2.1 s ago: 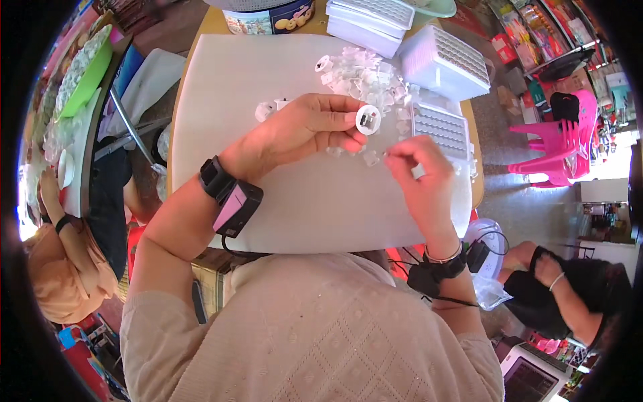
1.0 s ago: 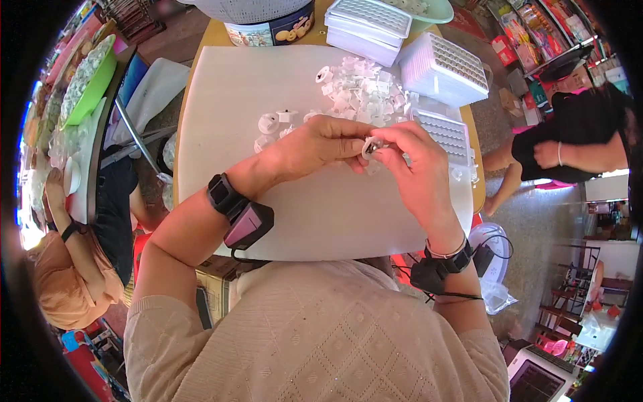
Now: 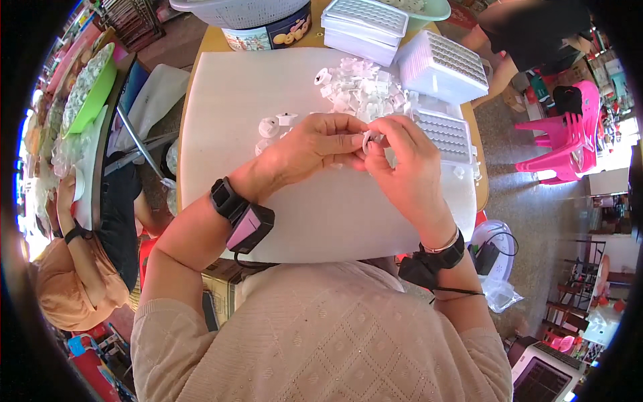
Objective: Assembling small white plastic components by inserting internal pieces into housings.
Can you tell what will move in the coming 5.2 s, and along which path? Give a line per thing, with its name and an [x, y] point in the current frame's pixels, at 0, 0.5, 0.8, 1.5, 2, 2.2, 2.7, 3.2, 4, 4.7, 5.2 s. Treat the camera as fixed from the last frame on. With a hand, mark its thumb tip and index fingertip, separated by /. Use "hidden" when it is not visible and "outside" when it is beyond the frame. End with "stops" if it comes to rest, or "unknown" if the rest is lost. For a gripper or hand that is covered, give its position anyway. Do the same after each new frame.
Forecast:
round white plastic housing: [371, 142] [371, 137] [370, 136] [374, 132] [366, 117] [367, 119] [367, 116] [369, 125] [377, 138] [369, 132] [363, 135]
small white plastic cover: hidden hidden hidden hidden hidden hidden [389, 177] [406, 162] [379, 140] [370, 132] [364, 135]
left hand: [362, 133]/[373, 136] [361, 136]/[369, 135] [360, 127]/[370, 127] [364, 129]/[374, 123] [349, 113]/[366, 112] [351, 115]/[366, 113] [354, 112]/[364, 112] [356, 119]/[371, 117] [366, 134]/[381, 129] [363, 135]/[363, 127] [360, 137]/[356, 131]
right hand: [378, 146]/[376, 128] [376, 147]/[380, 131] [376, 146]/[379, 136] [390, 133]/[384, 132] [389, 172]/[382, 164] [386, 165]/[384, 158] [393, 185]/[391, 173] [413, 162]/[414, 159] [387, 146]/[391, 135] [379, 136]/[377, 127] [373, 143]/[370, 135]

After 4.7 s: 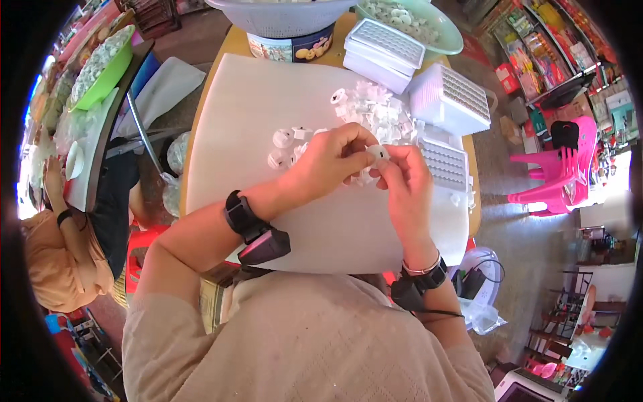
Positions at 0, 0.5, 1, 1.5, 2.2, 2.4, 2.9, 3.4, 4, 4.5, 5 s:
round white plastic housing: hidden hidden hidden hidden [316, 174] [316, 174] [375, 143] [372, 155] [362, 170] [362, 167] [369, 159]
left hand: [371, 158]/[371, 150] [367, 160]/[364, 153] [362, 155]/[362, 148] [363, 166]/[369, 163] [335, 106]/[343, 106] [345, 117]/[351, 117] [357, 134]/[371, 133] [361, 145]/[378, 146] [358, 156]/[370, 159] [362, 155]/[375, 156] [361, 155]/[376, 151]
right hand: [386, 160]/[384, 152] [379, 167]/[377, 158] [375, 156]/[378, 150] [393, 174]/[393, 170] [352, 155]/[354, 145] [379, 145]/[378, 139] [395, 158]/[392, 144] [389, 157]/[387, 143] [385, 164]/[378, 155] [435, 150]/[435, 151] [420, 152]/[419, 152]

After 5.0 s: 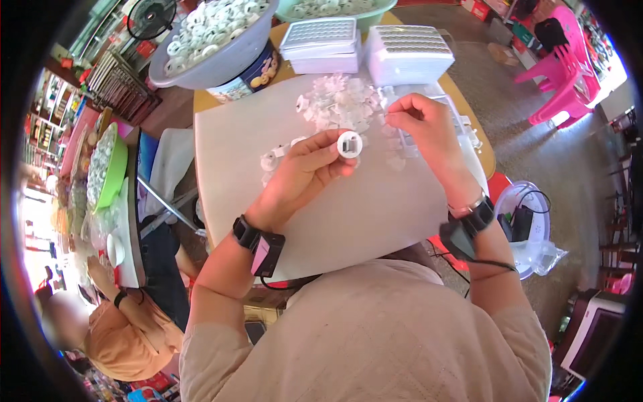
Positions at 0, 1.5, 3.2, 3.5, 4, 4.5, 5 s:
round white plastic housing: [350, 145] [345, 143] [348, 151] [348, 159] [345, 150] stops
left hand: [334, 145]/[350, 135] [331, 143]/[347, 130] [336, 145]/[348, 123] [344, 157]/[355, 132] [338, 145]/[350, 132] [334, 140]/[347, 129] [335, 140]/[348, 134]
right hand: [392, 117]/[392, 116] [402, 101]/[401, 101] [358, 148]/[351, 139] [361, 153]/[352, 145] [354, 153]/[349, 141] [352, 146]/[353, 129] [349, 157]/[348, 145]

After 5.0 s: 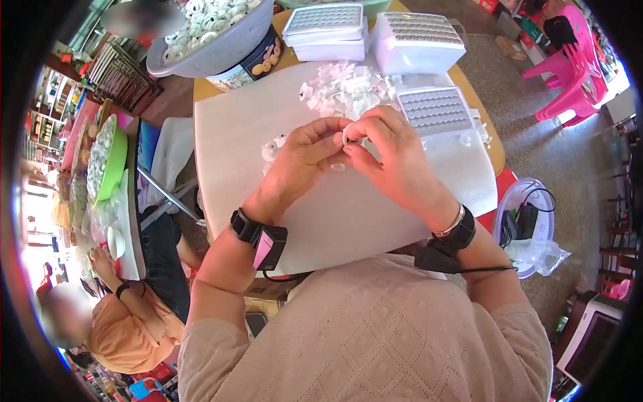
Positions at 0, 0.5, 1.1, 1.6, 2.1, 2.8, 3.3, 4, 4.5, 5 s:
round white plastic housing: [351, 136] [365, 127] [351, 121] [355, 124] [352, 119] [359, 122] [359, 122] [362, 125] [363, 131] [365, 133]
small white plastic cover: hidden hidden hidden hidden hidden [387, 163] [396, 161] [389, 139] [365, 133] [367, 134]
left hand: [341, 130]/[355, 123] [347, 134]/[357, 119] [333, 123]/[348, 116] [342, 125]/[356, 120] [340, 121]/[354, 116] [345, 123]/[358, 117] [346, 124]/[358, 118] [350, 132]/[364, 119] [352, 138]/[363, 122] [353, 137]/[365, 120]
right hand: [356, 148]/[355, 135] [379, 121]/[372, 122] [414, 157]/[407, 148] [400, 157]/[396, 146] [403, 166]/[395, 168] [393, 171]/[386, 160] [405, 168]/[397, 158] [397, 135]/[398, 128] [380, 136]/[377, 132] [381, 137]/[381, 131]

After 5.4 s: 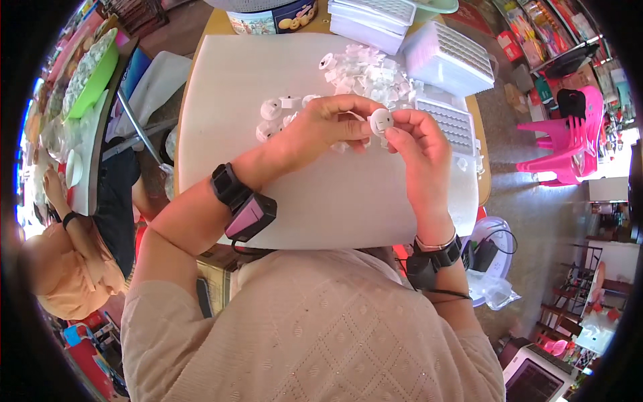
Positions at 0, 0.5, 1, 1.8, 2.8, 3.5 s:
round white plastic housing: hidden hidden hidden hidden [301, 135] [343, 120]
left hand: [368, 127]/[376, 118] [365, 130]/[370, 116] [369, 133]/[369, 125] [367, 126]/[366, 119] [293, 132]/[294, 117] [327, 112]/[340, 112]
right hand: [390, 131]/[394, 117] [376, 133]/[378, 117] [382, 130]/[381, 124] [383, 130]/[383, 121] [378, 131]/[374, 132] [380, 135]/[377, 133]

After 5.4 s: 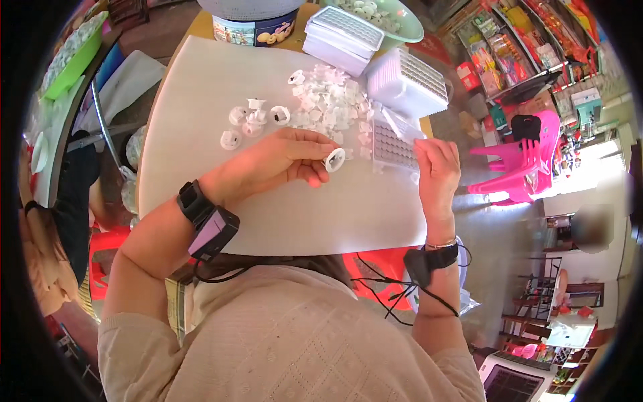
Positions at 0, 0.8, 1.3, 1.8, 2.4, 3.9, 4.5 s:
white plastic battery tray: [404, 127] [343, 21] [348, 24] [348, 24] [348, 24] hidden hidden
left hand: [329, 147]/[339, 154] [339, 154]/[346, 165] [340, 153]/[344, 164] [333, 151]/[342, 155] [333, 146]/[344, 149] [338, 158]/[350, 158] [334, 154]/[352, 157]
right hand: [419, 150]/[419, 143] [360, 27]/[360, 25] [385, 76]/[383, 69] [393, 156]/[393, 152] [374, 155]/[376, 149] [348, 170]/[355, 165] [398, 152]/[400, 145]

